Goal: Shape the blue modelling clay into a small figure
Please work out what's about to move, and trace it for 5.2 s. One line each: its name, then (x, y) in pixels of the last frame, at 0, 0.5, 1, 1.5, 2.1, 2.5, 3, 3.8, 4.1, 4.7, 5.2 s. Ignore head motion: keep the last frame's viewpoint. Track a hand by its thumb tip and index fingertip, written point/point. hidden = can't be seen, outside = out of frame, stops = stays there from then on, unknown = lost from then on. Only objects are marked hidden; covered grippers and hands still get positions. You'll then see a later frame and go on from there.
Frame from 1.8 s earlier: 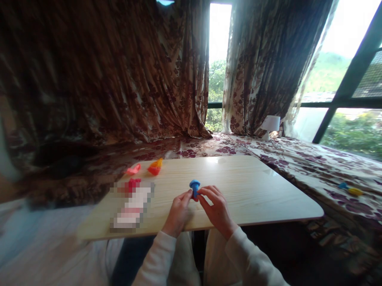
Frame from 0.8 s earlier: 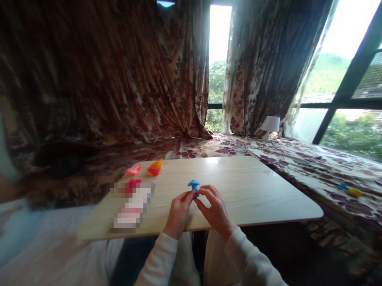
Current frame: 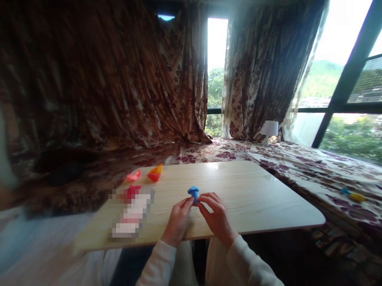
blue modelling clay figure: (194, 195) (193, 204) (194, 205) (189, 196) (197, 194) (196, 195) (193, 194) (193, 196) (193, 196) (193, 196) (191, 195)
left hand: (194, 197)/(198, 198) (192, 209)/(193, 209) (191, 212)/(193, 210) (192, 200)/(193, 201) (196, 200)/(198, 196) (198, 200)/(200, 197) (197, 199)/(197, 194) (197, 199)/(196, 197) (197, 200)/(197, 199) (196, 201)/(195, 200) (195, 198)/(196, 197)
right hand: (199, 203)/(196, 202) (207, 198)/(200, 195) (199, 202)/(195, 199) (203, 198)/(199, 195) (201, 197)/(198, 198) (202, 198)/(198, 197) (196, 204)/(196, 200) (193, 206)/(194, 204) (193, 207)/(194, 206) (194, 205)/(195, 202) (194, 207)/(195, 206)

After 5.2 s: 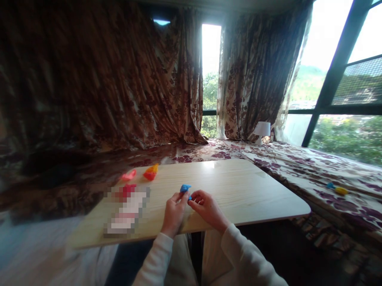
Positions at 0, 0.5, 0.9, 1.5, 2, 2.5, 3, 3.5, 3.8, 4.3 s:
right hand: (189, 201)/(190, 201) (189, 203)/(190, 199) (189, 201)/(188, 201) (191, 201)/(189, 196) (192, 201)/(188, 196) (194, 199)/(187, 196) (194, 198)/(187, 194) (193, 200)/(186, 195) (195, 198)/(189, 193) (194, 201)/(185, 195)

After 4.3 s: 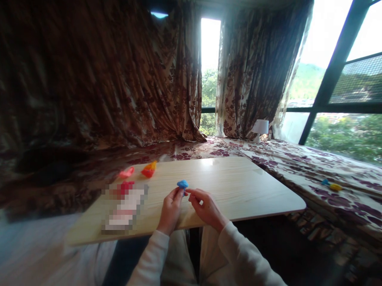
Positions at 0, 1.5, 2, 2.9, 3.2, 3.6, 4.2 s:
blue modelling clay figure: (183, 186) (185, 188) (186, 187) (186, 188) (187, 188) stops
left hand: (184, 188)/(187, 192) (187, 190)/(186, 187) (188, 191)/(188, 187) (188, 190)/(190, 190) (188, 190)/(192, 191) (189, 192)/(189, 189) (189, 194)/(190, 192)
right hand: (192, 197)/(184, 191) (191, 197)/(185, 190) (189, 197)/(186, 190) (190, 198)/(189, 197) (189, 198)/(189, 194) stops

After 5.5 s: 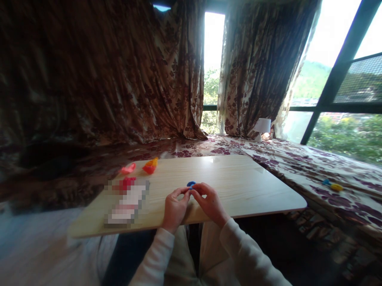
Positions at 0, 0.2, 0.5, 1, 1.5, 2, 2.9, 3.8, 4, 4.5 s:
left hand: (191, 191)/(192, 189) (191, 191)/(192, 190) (191, 191)/(192, 190) (188, 186)/(192, 190) (188, 186)/(192, 190) (190, 185)/(195, 187) stops

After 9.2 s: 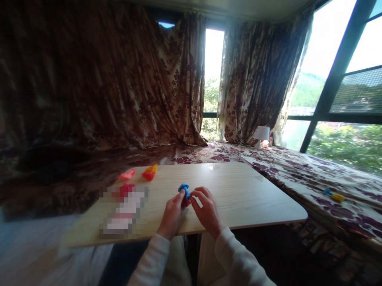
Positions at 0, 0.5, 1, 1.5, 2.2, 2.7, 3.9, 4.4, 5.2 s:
blue modelling clay figure: (184, 191) (183, 191) (184, 192) (183, 191) (182, 191) (184, 200) (188, 196) (189, 194) (185, 194)
left hand: (187, 191)/(189, 196) (189, 192)/(190, 196) (188, 192)/(189, 196) (186, 192)/(188, 196) (187, 193)/(188, 195) (184, 206)/(182, 207) (188, 199)/(188, 199) (189, 197)/(191, 195) (190, 197)/(191, 197)

